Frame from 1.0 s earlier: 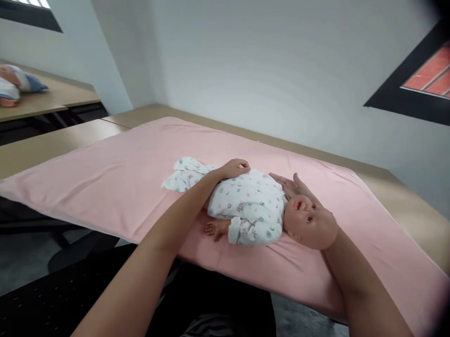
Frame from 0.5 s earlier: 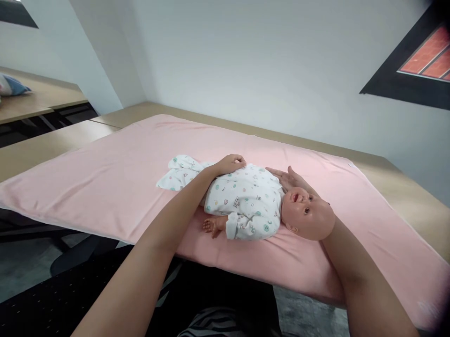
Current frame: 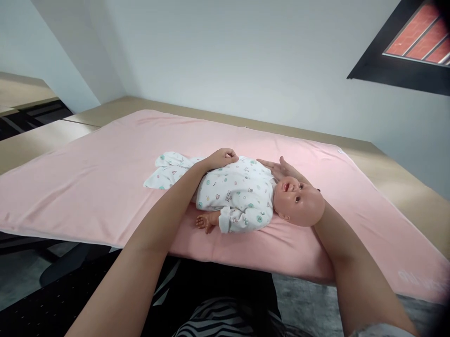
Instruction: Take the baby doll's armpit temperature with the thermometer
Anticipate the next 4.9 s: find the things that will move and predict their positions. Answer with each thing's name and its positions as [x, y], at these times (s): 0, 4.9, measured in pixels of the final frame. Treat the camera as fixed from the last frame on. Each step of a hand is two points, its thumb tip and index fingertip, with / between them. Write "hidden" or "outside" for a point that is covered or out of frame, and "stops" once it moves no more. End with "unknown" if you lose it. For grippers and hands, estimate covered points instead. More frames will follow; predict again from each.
left hand: [239, 161]/[235, 162] [219, 188]/[217, 185]
right hand: [282, 154]/[258, 161] [272, 196]/[262, 192]

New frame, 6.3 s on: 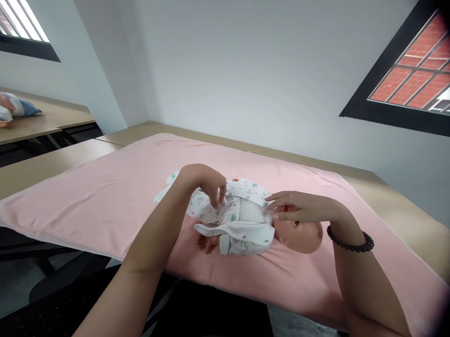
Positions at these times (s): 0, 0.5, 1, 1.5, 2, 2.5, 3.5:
white patterned baby shirt: [239, 217] [239, 217] [241, 215] [239, 220] [245, 224] stops
left hand: [220, 207]/[222, 199] [219, 207]/[224, 193] [231, 187]/[230, 169] [231, 204]/[224, 197] [222, 255]/[218, 251] [225, 295]/[226, 281] [256, 171]/[259, 156]
right hand: [276, 218]/[266, 213] [273, 228]/[261, 211] [273, 203]/[269, 182] [279, 197]/[266, 196] [274, 198]/[261, 194] [269, 201]/[256, 197] [296, 172]/[294, 169]

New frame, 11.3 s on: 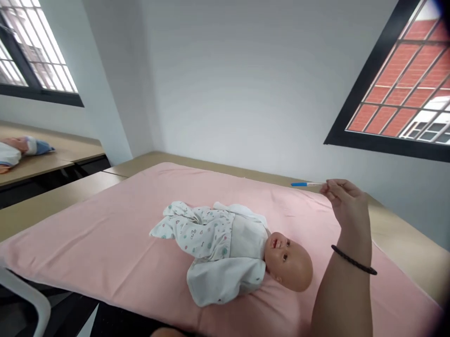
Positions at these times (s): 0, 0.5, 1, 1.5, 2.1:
thermometer with blue tip: [309, 184] [294, 200] [277, 209] [270, 213] [260, 214]
left hand: outside/[251, 329] [225, 209]/[226, 215] [222, 204]/[221, 207] [223, 205]/[221, 205] unknown
right hand: [327, 182]/[329, 184] [304, 200]/[309, 204] [288, 210]/[289, 208] [280, 213]/[279, 212] [255, 219]/[253, 213]

